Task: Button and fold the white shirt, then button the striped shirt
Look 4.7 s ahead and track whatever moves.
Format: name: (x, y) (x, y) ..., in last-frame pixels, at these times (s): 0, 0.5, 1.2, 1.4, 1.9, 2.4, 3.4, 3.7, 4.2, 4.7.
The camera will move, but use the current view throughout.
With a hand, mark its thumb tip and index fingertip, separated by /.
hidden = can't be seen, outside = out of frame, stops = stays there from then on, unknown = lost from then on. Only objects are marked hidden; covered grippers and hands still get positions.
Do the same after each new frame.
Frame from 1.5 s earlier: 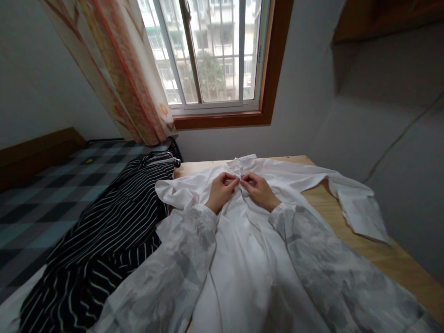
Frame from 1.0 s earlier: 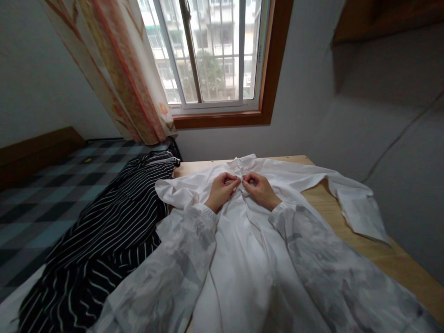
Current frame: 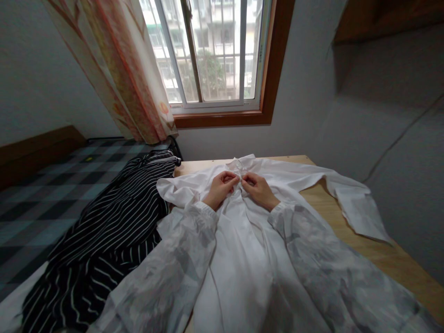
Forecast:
left hand: (243, 178)/(236, 178) (243, 178)/(237, 177) (243, 181)/(240, 179) (244, 181)/(240, 177) (242, 179)/(237, 177) (242, 180)/(238, 177) (244, 181)/(238, 185) (242, 182)/(238, 186) stops

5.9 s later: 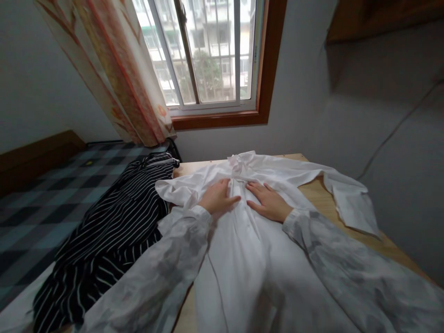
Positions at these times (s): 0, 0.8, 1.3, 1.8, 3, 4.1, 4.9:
left hand: (241, 199)/(235, 183) (237, 191)/(235, 191) (240, 189)/(239, 189) (238, 190)/(238, 190) (241, 192)/(241, 193) (241, 192)/(242, 190) (239, 188)/(242, 186)
right hand: (248, 202)/(244, 187) (244, 187)/(245, 188) stops

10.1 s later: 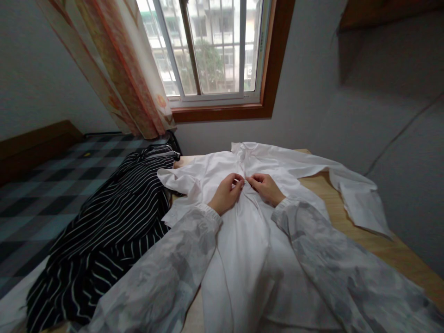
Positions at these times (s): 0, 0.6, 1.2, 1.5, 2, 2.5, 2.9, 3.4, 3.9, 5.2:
left hand: (244, 181)/(243, 184) (238, 189)/(239, 181) (232, 188)/(229, 174) (232, 182)/(230, 170) (253, 197)/(247, 191) (242, 194)/(243, 191) (243, 190)/(242, 192) (243, 182)/(239, 185) (248, 182)/(242, 180) (245, 183)/(243, 182)
right hand: (246, 179)/(250, 188) (250, 182)/(247, 171) (257, 189)/(255, 175) (268, 193)/(266, 179) (262, 179)/(262, 173) (253, 187)/(253, 186) (253, 187)/(252, 187) (252, 179)/(250, 179) (248, 183)/(247, 183) (248, 183)/(247, 185)

